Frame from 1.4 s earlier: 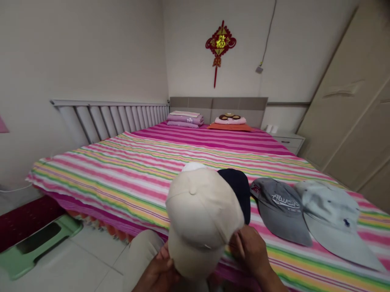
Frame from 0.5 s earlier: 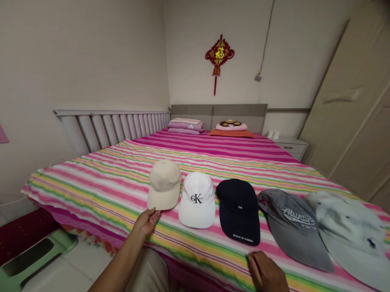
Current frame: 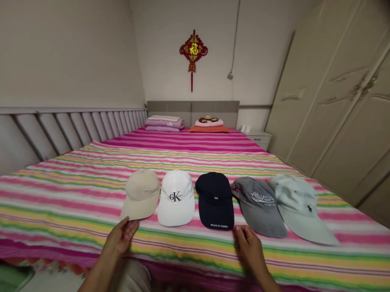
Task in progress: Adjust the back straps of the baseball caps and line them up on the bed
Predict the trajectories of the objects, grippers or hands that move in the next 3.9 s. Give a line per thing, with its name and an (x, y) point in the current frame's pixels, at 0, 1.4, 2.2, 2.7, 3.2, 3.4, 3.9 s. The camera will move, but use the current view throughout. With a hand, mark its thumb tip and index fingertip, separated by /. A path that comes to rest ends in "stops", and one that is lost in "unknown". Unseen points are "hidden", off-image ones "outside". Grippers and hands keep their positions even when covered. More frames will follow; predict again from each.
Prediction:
beige baseball cap: (141, 195) (142, 195) (142, 195) (142, 195) (142, 195) (141, 195) (159, 195)
white CK baseball cap: (177, 198) (191, 190) (195, 192) (195, 194) (191, 197) stops
navy baseball cap: (215, 200) (226, 191) (228, 196) stops
left hand: (130, 221)/(129, 219) (186, 208)/(182, 206) (191, 211)/(187, 207) (188, 212)/(185, 210) (155, 217)/(154, 219) (138, 216)/(136, 213) (151, 213)/(149, 208)
right hand: (235, 226)/(236, 235) (234, 210)/(238, 212) (239, 215)/(242, 219) (241, 219)/(246, 222) (245, 232)/(249, 230) (247, 236)/(250, 233) (248, 237)/(249, 233)

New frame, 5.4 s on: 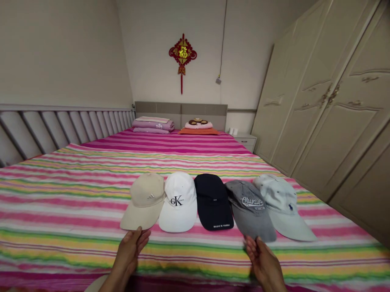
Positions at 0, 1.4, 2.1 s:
left hand: (142, 228)/(142, 227) (143, 228)/(140, 229) (145, 238)/(144, 238)
right hand: (251, 236)/(255, 238) (185, 223)/(187, 226) (209, 235)/(210, 239)

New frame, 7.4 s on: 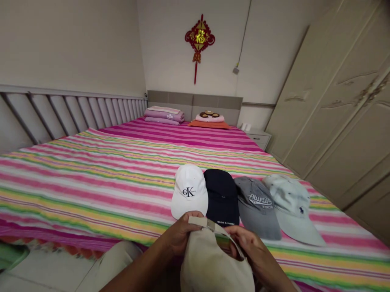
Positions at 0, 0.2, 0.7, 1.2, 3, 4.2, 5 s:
beige baseball cap: (214, 261) (218, 266) (219, 273) (218, 275) (200, 248) (145, 193) (140, 191)
left hand: (203, 231)/(201, 223) (209, 233)/(208, 225) (212, 234)/(215, 232) (212, 239)/(211, 237) unknown
right hand: (238, 234)/(229, 242) (225, 229)/(229, 241) (221, 228)/(227, 240) (218, 230)/(225, 244) (225, 205)/(233, 202) (203, 216)/(205, 218) (199, 212)/(202, 205)

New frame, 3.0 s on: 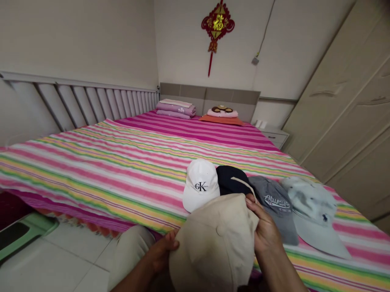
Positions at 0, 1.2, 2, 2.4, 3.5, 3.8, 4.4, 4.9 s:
beige baseball cap: (214, 242) (158, 183) (155, 181) stops
white CK baseball cap: (201, 184) (201, 184) (200, 185) (206, 223) (230, 271) (232, 277) (226, 264) (224, 256)
right hand: (245, 203)/(251, 201) (216, 211)/(217, 213) (213, 206)/(215, 200) (234, 251)/(224, 240) (244, 232)/(237, 241) (237, 230)/(241, 241) (256, 220)/(249, 225) (251, 229)/(252, 224)

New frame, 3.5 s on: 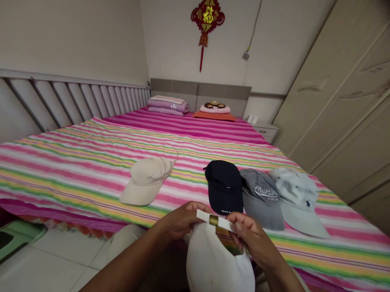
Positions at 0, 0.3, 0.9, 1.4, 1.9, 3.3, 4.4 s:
white CK baseball cap: (218, 260) (220, 264) (214, 254) (213, 246) (208, 234) (143, 177) (143, 177)
navy baseball cap: (224, 187) (224, 187) (224, 187) (224, 187) (224, 187) (224, 187) (204, 238)
left hand: (211, 219)/(211, 218) (218, 224)/(214, 224) (202, 201)/(199, 206) (191, 195)/(196, 197) (182, 242)/(188, 234) (128, 178)/(126, 174) (193, 198)/(198, 195)
right hand: (232, 222)/(227, 231) (226, 220)/(230, 230) (244, 210)/(238, 216) (240, 219)/(241, 214) (231, 197)/(235, 194) (237, 220)/(239, 220) (240, 237)/(219, 226)

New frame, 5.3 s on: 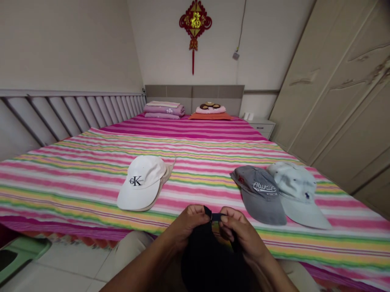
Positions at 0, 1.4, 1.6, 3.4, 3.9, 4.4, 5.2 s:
navy baseball cap: (212, 255) (205, 237) (188, 223) (142, 182) stops
gray 'Always' baseball cap: (261, 194) (261, 194) (261, 194) (237, 195) (208, 234) (215, 252) (215, 263)
left hand: (210, 218)/(208, 219) (176, 246)/(186, 237) (169, 203)/(174, 201) (184, 203)/(194, 211) (191, 213)/(196, 199) (201, 226)/(208, 220) (214, 231)/(211, 230)
right hand: (220, 215)/(226, 224) (227, 194)/(228, 190) (228, 194)/(228, 191) (249, 217)/(248, 215) (232, 241)/(227, 244) (231, 224)/(225, 223) (219, 223)/(216, 223)

